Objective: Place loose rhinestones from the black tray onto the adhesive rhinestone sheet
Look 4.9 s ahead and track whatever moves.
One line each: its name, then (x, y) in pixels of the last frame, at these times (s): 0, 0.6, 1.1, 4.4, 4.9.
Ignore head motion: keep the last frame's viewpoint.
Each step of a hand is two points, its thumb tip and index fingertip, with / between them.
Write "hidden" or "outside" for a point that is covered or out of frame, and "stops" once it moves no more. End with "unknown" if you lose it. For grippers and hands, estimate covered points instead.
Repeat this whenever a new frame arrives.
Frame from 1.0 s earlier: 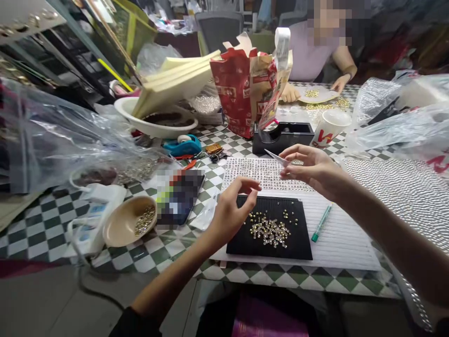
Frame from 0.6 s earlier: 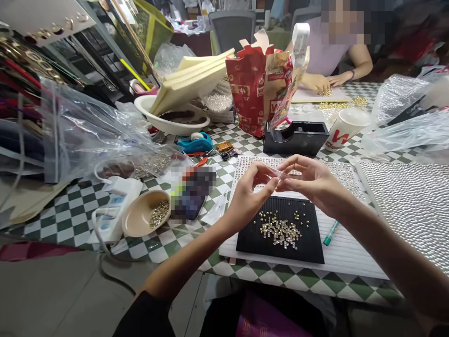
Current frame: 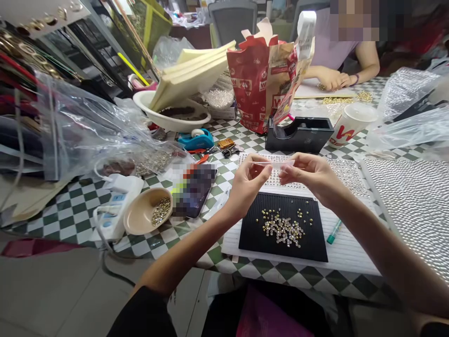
small translucent white plastic piece: (276, 164) (274, 156) (271, 154) (248, 175) (249, 174)
left hand: (275, 167)/(268, 167) (279, 161)/(270, 162) (277, 164)/(270, 164) (323, 333)/(312, 333) unknown
right hand: (282, 169)/(282, 171) (269, 157)/(278, 160) (265, 158)/(282, 165) (248, 173)/(250, 176) (248, 174)/(252, 177)

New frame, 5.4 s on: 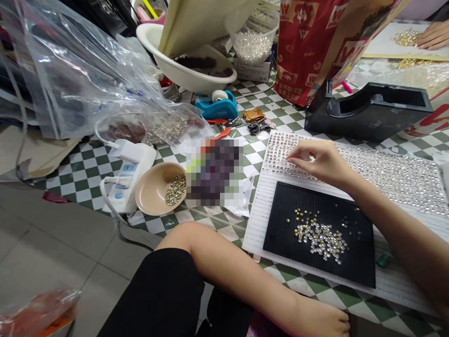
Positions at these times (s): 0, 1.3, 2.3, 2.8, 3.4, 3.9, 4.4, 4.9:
small translucent white plastic piece: (287, 161) (294, 144) (288, 160) (285, 163) (297, 142) (293, 157) (300, 148) (305, 153)
left hand: outside outside (261, 165)/(264, 159) (261, 166)/(264, 159) (292, 169)/(286, 164) (299, 159)/(293, 160) (308, 172)/(297, 181) (305, 176)/(306, 189)
right hand: (287, 160)/(290, 165) (297, 148)/(295, 150) (292, 160)/(290, 162) (288, 162)/(289, 167) (305, 143)/(293, 145) (294, 162)/(298, 149) (302, 164)/(309, 184) (300, 177)/(306, 190)

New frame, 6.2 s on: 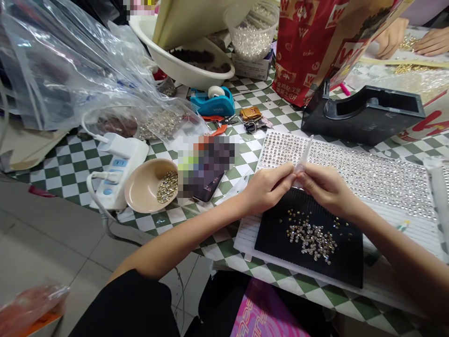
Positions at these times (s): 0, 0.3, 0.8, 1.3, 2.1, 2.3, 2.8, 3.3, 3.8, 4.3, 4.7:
small translucent white plastic piece: (304, 157) (304, 158) (304, 163) (291, 156) (302, 152) (297, 153) (302, 152) (299, 156) stops
left hand: (298, 178)/(287, 186) (295, 179)/(287, 187) (293, 182)/(285, 190) (293, 165)/(276, 179) (300, 175)/(294, 169) (297, 170)/(284, 163) (300, 175)/(295, 167) (300, 173)/(290, 165) (301, 170)/(291, 166) (301, 170)/(290, 169) (313, 224)/(317, 224)
right hand: (295, 176)/(300, 187) (296, 177)/(296, 187) (295, 177)/(299, 188) (296, 185)/(303, 178) (299, 174)/(306, 176) (296, 176)/(303, 174) (301, 175)/(304, 175) (299, 175)/(304, 175) (296, 176)/(299, 168) (299, 167)/(302, 165) (297, 156)/(301, 156)

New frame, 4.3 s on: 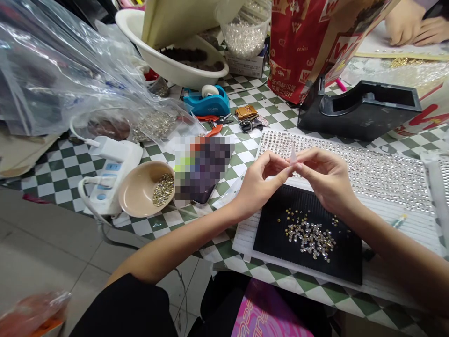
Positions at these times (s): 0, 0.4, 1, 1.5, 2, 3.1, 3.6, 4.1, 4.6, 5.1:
small translucent white plastic piece: (293, 155) (294, 155) (285, 156) (284, 158) (283, 159) (284, 160) (287, 161) (287, 161) (289, 164) (290, 164)
left hand: (297, 169)/(286, 168) (311, 223)/(315, 223) (310, 226)/(312, 223) stops
right hand: (295, 165)/(298, 164) (293, 155)/(297, 154) (282, 160)/(286, 162) (281, 160)/(286, 163) (281, 161)/(286, 164) (284, 162)/(289, 167) (287, 162)/(292, 166) (287, 162)/(291, 166) (291, 163)/(294, 169) (293, 163)/(294, 170)

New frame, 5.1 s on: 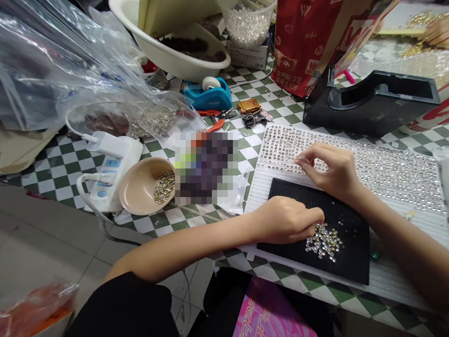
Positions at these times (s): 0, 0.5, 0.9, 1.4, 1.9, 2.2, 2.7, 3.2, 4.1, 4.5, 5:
small translucent white plastic piece: (295, 161) (302, 158) (300, 161) (304, 160) (303, 163) (307, 154) (308, 162) (307, 164) (311, 162) (330, 146) (430, 128)
left hand: (316, 223)/(316, 223) (315, 223)/(314, 222) (314, 223)/(315, 222) (316, 221)/(315, 221) (316, 221)/(316, 222) (317, 225)/(313, 226) outside/(321, 333) outside outside outside outside
right hand: (298, 160)/(299, 167) (306, 158)/(307, 166) (303, 159)/(306, 167) (308, 157)/(308, 166) (307, 160)/(307, 169) (313, 154)/(310, 158) (310, 163)/(311, 169) (309, 164)/(310, 169) (313, 162)/(315, 169) (338, 147)/(338, 149) (434, 127)/(436, 132)

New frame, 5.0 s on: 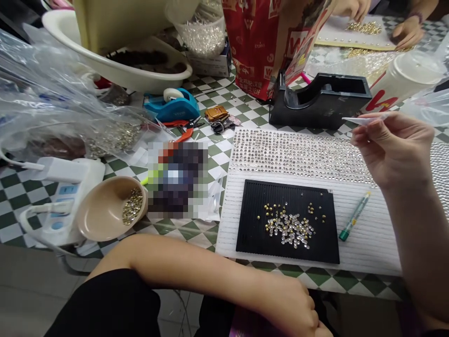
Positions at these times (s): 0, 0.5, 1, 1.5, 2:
small translucent white plastic piece: (358, 121) (271, 156) (236, 159) stops
left hand: (312, 330)/(309, 328) (309, 294)/(306, 290) outside/(300, 336) outside unknown
right hand: (360, 121)/(363, 124) (271, 156)/(277, 159) (237, 158)/(240, 164) stops

